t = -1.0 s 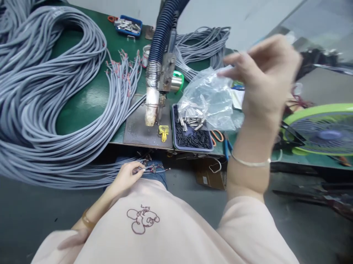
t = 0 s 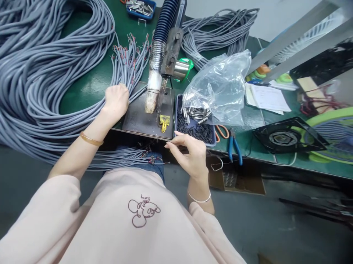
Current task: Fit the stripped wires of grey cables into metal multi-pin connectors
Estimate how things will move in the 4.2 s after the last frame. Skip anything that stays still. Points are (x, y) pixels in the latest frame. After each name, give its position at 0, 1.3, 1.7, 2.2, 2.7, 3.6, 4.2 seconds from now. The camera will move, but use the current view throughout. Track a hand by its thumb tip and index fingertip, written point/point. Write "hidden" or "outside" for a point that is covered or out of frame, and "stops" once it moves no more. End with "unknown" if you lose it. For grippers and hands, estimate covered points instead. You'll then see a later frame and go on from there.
grey cable with stripped wires: (122, 89) (103, 84) (175, 150) (150, 135) (152, 135) (152, 138) (148, 136)
thin metal rod: hidden (212, 123) (200, 120) hidden hidden hidden hidden
left hand: (131, 98)/(124, 92) (117, 92)/(114, 94) (170, 153)/(176, 150) (154, 140)/(151, 137) (154, 135)/(151, 137) (155, 140)/(153, 140) (149, 134)/(149, 142)
right hand: (168, 142)/(168, 147) (199, 117)/(200, 116) (240, 122)/(222, 128) (161, 132)/(160, 133) (159, 132)/(160, 134) (157, 135)/(157, 138) (158, 131)/(157, 135)

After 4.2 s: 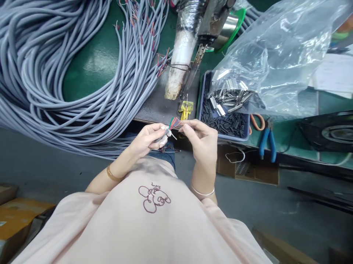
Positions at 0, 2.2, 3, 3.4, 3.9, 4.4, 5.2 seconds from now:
grey cable with stripped wires: (168, 130) (176, 133) (162, 118) (171, 122) (176, 128) (175, 132) (165, 122)
metal multi-pin connector: hidden hidden (239, 107) (205, 126) (184, 125) (183, 132) (177, 122)
left hand: (172, 129)/(168, 136) (185, 142)/(173, 138) (172, 121)/(162, 121) (182, 126)/(170, 125) (185, 134)/(175, 133) (185, 139)/(173, 137) (177, 124)/(167, 125)

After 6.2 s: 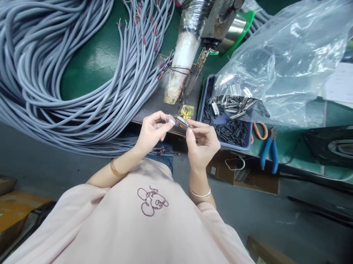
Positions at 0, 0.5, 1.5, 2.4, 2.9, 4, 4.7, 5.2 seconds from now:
grey cable with stripped wires: (168, 120) (174, 140) (172, 127) (167, 118) (168, 117) (168, 120) (170, 116) (168, 126)
metal multi-pin connector: (182, 122) (180, 140) (182, 122) (179, 121) (179, 118) (179, 120) (180, 115) (182, 125)
left hand: (179, 124)/(168, 126) (183, 151)/(174, 145) (183, 132)/(173, 132) (179, 120)/(168, 123) (180, 118)/(166, 122) (177, 124)/(168, 125) (176, 121)/(170, 122) (175, 130)/(171, 129)
right hand: (186, 129)/(187, 134) (180, 137)/(186, 143) (182, 131)/(181, 130) (181, 130)/(180, 135) (180, 129)/(178, 132) (180, 128)/(180, 133) (180, 123)/(179, 127) (200, 132)/(198, 130)

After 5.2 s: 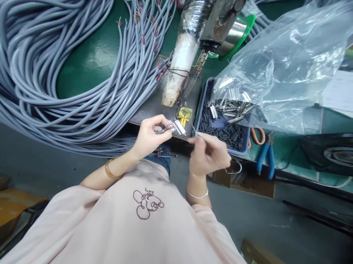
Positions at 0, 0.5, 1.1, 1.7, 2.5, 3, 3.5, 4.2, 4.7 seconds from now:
grey cable with stripped wires: (165, 128) (165, 135) (164, 132) (167, 131) (164, 129) (165, 124) (166, 119) stops
metal multi-pin connector: (179, 128) (176, 132) (174, 130) (176, 128) (173, 126) (175, 123) (177, 118) stops
left hand: (172, 132)/(168, 132) (171, 141)/(165, 133) (173, 136)/(162, 136) (176, 136)/(167, 135) (173, 132)/(164, 131) (172, 128)/(164, 128) (173, 124)/(165, 123) (175, 128)/(164, 127) (173, 127)/(164, 128)
right hand: (197, 136)/(195, 134) (177, 139)/(178, 142) (178, 137)/(179, 141) (186, 130)/(187, 135) (178, 135)/(178, 137) (179, 132)/(178, 135) (179, 127)/(179, 130) (181, 128)/(182, 132) (178, 127)/(178, 131)

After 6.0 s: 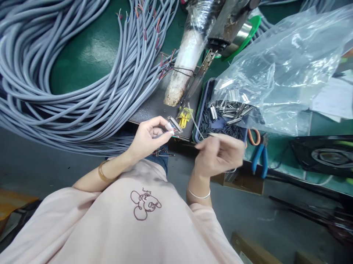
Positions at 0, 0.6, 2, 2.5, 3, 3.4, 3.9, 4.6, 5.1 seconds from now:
grey cable with stripped wires: (168, 131) (168, 133) (167, 119) (169, 118) (168, 127) (168, 122) (168, 117) (166, 130) (161, 129)
metal multi-pin connector: (175, 125) (175, 129) (176, 117) (176, 116) (175, 121) (174, 118) (176, 114) (174, 124) (169, 125)
left hand: (176, 136)/(169, 133) (177, 139)/(167, 137) (174, 124)/(167, 125) (174, 124)/(168, 124) (174, 132)/(168, 131) (173, 126)/(167, 127) (173, 124)/(168, 125) (169, 134)/(166, 136) (170, 135)/(160, 135)
right hand: (209, 134)/(208, 133) (178, 136)/(178, 141) (180, 127)/(181, 131) (179, 126)/(180, 130) (180, 129)/(181, 132) (179, 127)/(179, 132) (179, 124)/(179, 128) (186, 133)/(186, 135) (177, 134)/(176, 138)

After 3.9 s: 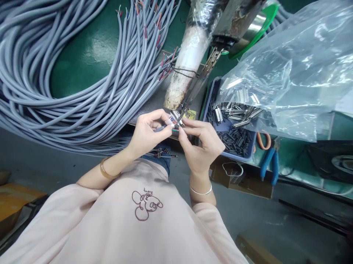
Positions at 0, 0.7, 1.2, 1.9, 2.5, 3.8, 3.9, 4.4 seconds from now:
grey cable with stripped wires: (168, 122) (166, 135) (161, 133) (168, 125) (168, 124) (169, 125) (169, 128) (165, 129)
metal multi-pin connector: (176, 118) (174, 129) (169, 129) (176, 122) (176, 122) (176, 124) (178, 127) (176, 129)
left hand: (173, 129)/(168, 130) (169, 140)/(166, 141) (170, 140)/(160, 140) (173, 131)/(166, 132) (175, 130)/(165, 130) (177, 131)/(168, 130) (178, 134)/(169, 132) (176, 135)/(164, 134)
right hand: (180, 128)/(180, 133) (188, 138)/(187, 141) (177, 139)/(177, 143) (180, 132)/(178, 136) (179, 133)/(178, 139) (182, 131)/(182, 136) (184, 131)/(185, 137) (194, 134)/(194, 140)

